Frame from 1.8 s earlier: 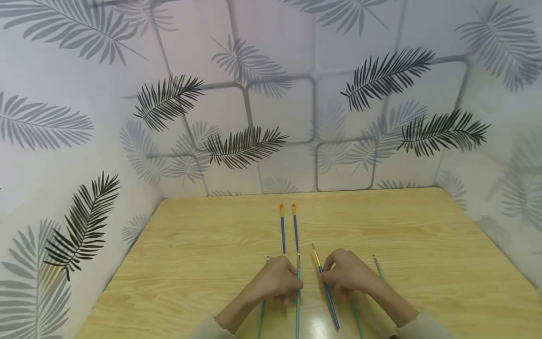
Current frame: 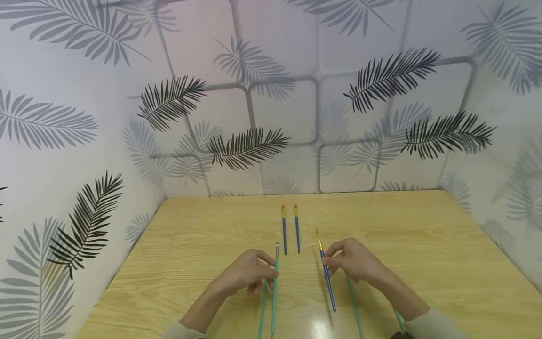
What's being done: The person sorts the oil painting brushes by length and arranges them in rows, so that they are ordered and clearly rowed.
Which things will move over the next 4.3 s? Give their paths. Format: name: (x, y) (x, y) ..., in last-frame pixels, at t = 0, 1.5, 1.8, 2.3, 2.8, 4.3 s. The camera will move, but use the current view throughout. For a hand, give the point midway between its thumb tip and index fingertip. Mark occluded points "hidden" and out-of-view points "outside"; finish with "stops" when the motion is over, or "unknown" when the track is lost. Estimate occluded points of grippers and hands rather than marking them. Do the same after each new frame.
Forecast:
blue paintbrush with gold ferrule: (326, 269) (324, 241) (321, 238) (317, 235) (312, 233) (307, 231)
long teal paintbrush: (275, 288) (279, 302) (281, 302) (282, 303) (281, 304) (285, 305)
left hand: (278, 262) (281, 279) (283, 283) (281, 286) (279, 287) (285, 265)
right hand: (320, 252) (319, 229) (315, 226) (313, 224) (309, 223) (310, 214)

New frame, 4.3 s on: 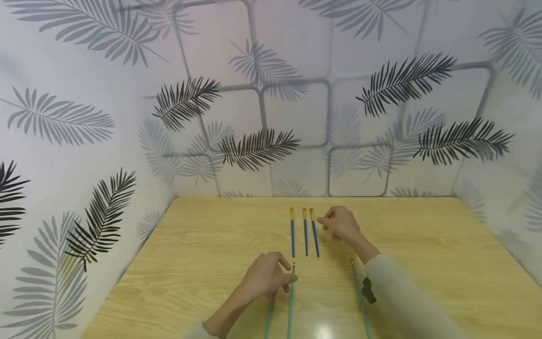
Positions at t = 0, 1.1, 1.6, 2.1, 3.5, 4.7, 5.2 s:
left hand: (292, 266) (299, 245) (304, 241) (313, 243) (339, 264) (354, 284) (351, 289)
right hand: (319, 217) (338, 224) (345, 227) (356, 235) (386, 252) (393, 274) (391, 278)

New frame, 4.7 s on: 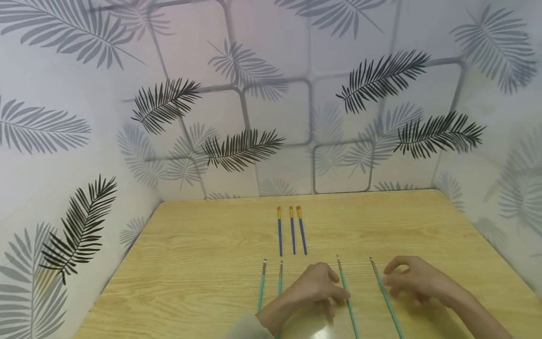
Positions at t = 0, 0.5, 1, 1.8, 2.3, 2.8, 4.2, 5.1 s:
long teal paintbrush: (348, 298) (348, 298) (348, 297) (344, 296) (341, 297) (333, 296) (302, 298) (292, 298)
long teal paintbrush: (387, 299) (386, 298) (386, 297) (387, 297) (387, 297) (382, 293) (353, 294) (330, 296)
left hand: (340, 279) (336, 284) (342, 288) (339, 287) (337, 286) (330, 279) (300, 277) (292, 280)
right hand: (376, 267) (374, 271) (373, 280) (374, 284) (373, 281) (369, 272) (344, 276) (324, 279)

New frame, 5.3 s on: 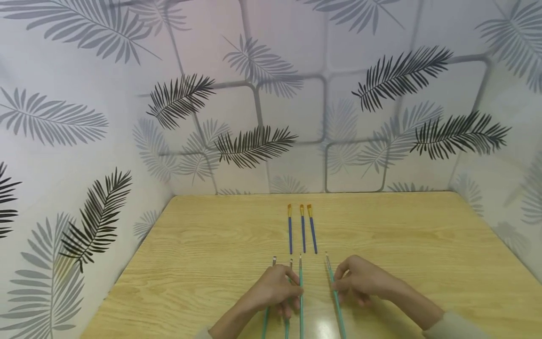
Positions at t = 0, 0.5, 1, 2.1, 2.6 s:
long teal paintbrush: (335, 297) (327, 296) (322, 298) (318, 301) (318, 302)
right hand: (330, 280) (323, 280) (318, 279) (316, 283) (316, 285)

